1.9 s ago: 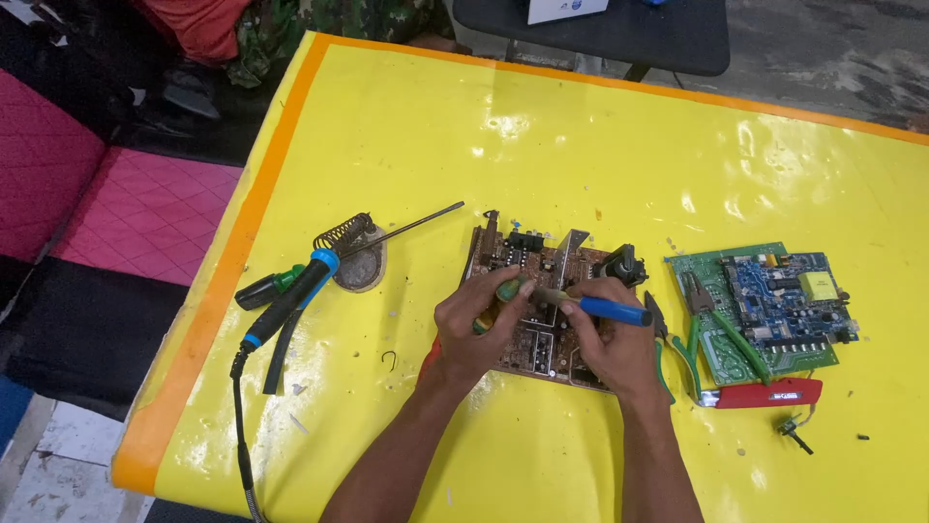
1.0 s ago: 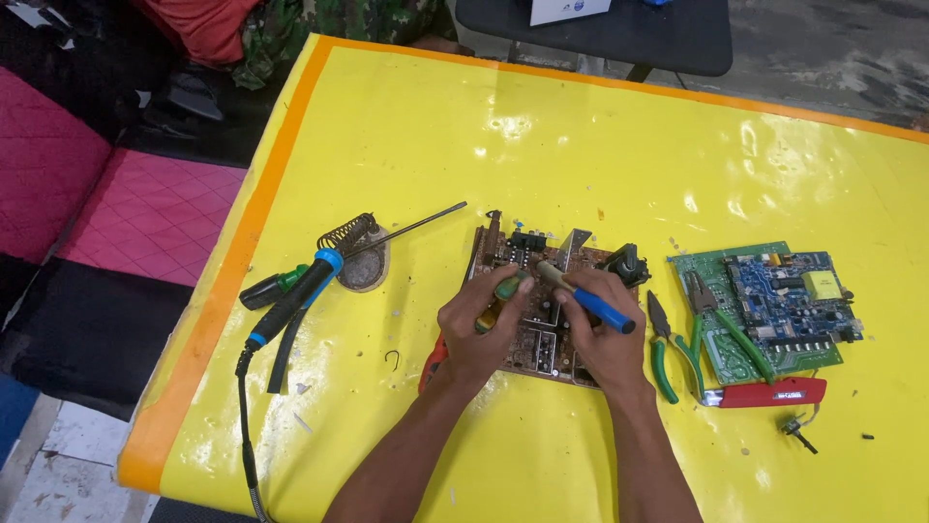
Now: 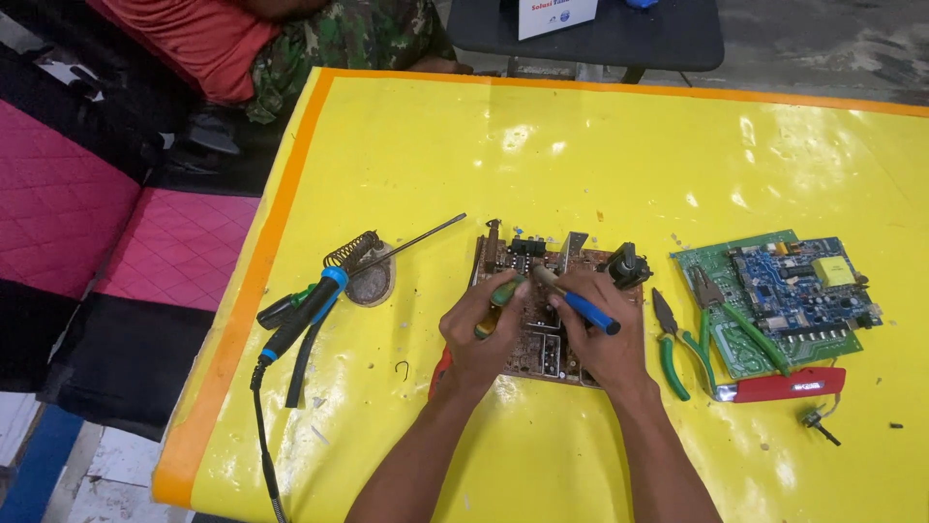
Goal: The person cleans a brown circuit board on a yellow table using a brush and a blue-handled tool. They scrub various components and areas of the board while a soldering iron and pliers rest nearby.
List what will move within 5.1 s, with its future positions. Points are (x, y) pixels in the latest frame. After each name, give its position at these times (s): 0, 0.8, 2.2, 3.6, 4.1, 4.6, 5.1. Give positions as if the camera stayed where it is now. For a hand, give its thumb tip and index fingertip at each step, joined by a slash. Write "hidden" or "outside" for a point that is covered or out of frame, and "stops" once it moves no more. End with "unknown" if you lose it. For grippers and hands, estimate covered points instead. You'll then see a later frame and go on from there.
blue-handled brush: (576, 302) (696, 293) (650, 291) (650, 289) (637, 287) (622, 289) (622, 291)
right hand: (554, 292)/(556, 281) (676, 278)/(671, 281) (624, 285)/(626, 275) (629, 278)/(628, 274) (615, 278)/(617, 269) (598, 281)/(600, 271) (598, 283)/(601, 276)

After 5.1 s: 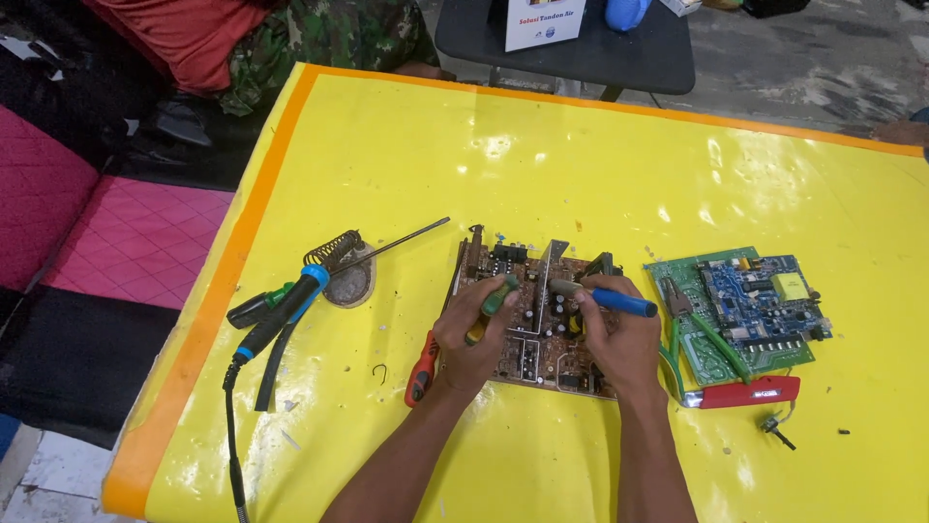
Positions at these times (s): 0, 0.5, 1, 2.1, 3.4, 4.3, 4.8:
blue-handled brush: (604, 298) (624, 296) (679, 298) (659, 303) (610, 294) (603, 287) (603, 295)
right hand: (581, 290)/(584, 283) (604, 284)/(603, 283) (660, 287)/(658, 294) (644, 290)/(640, 297) (592, 281)/(597, 271) (586, 272)/(592, 267) (584, 282)/(589, 275)

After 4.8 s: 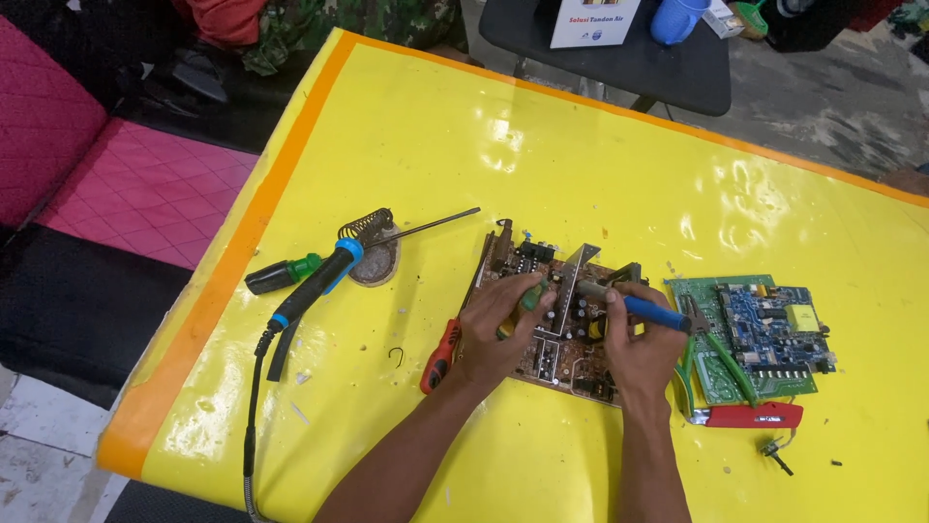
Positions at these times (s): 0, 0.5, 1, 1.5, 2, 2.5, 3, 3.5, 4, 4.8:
blue-handled brush: (634, 305) (641, 305) (645, 303) (644, 303) (648, 307) (640, 301) (641, 303) (648, 304) (656, 308) (669, 308)
green and yellow handled tool: (527, 302) (525, 300) (525, 298) (524, 301) (527, 302) (528, 303) (530, 305) (520, 298) (524, 297) (501, 289)
left hand: (552, 297)/(543, 275) (548, 298)/(538, 277) (550, 296)/(541, 274) (550, 301)/(540, 278) (553, 299)/(544, 279) (550, 299)/(542, 277) (554, 302)/(546, 281) (546, 299)/(536, 279) (550, 296)/(544, 277) (530, 282)/(522, 268)
right hand: (617, 290)/(621, 283) (623, 289)/(625, 279) (629, 289)/(626, 285) (630, 287)/(630, 283) (630, 291)/(628, 289) (627, 285)/(630, 278) (626, 288)/(630, 281) (632, 290)/(632, 288) (646, 292)/(642, 296) (660, 293)/(655, 300)

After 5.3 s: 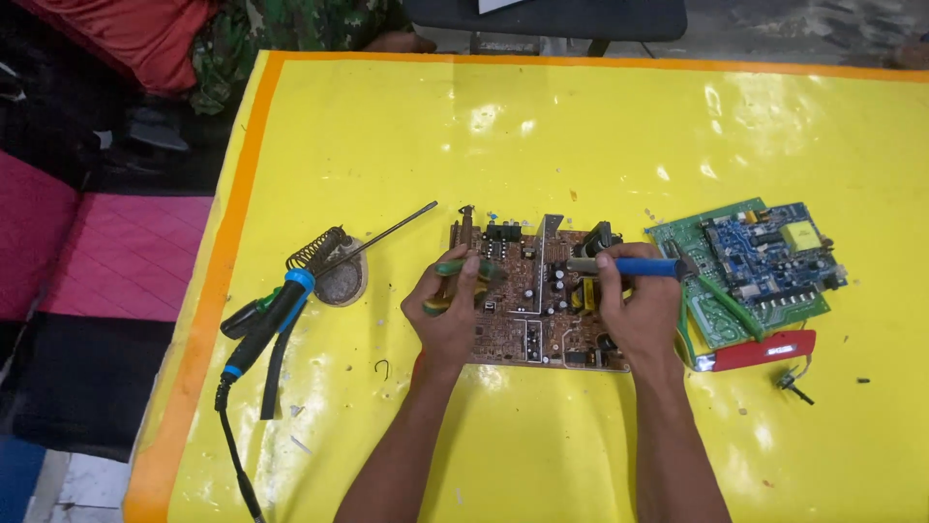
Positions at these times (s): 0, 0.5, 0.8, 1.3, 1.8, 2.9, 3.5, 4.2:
blue-handled brush: (626, 266) (617, 276) (611, 281) (623, 284) (599, 284) (559, 292) (556, 290) (566, 286)
green and yellow handled tool: (451, 272) (468, 285) (472, 284) (475, 286) (485, 288) (470, 287) stops
left hand: (476, 266)/(468, 249) (488, 274)/(481, 256) (493, 276)/(486, 260) (497, 278)/(488, 262) (509, 279)/(503, 266) (496, 274)/(482, 254) stops
right hand: (606, 254)/(607, 256) (595, 265)/(597, 270) (589, 274)/(592, 272) (597, 275)/(598, 275) (575, 281)/(579, 278) (534, 280)/(534, 275) (531, 278)/(529, 270) (540, 279)/(540, 271)

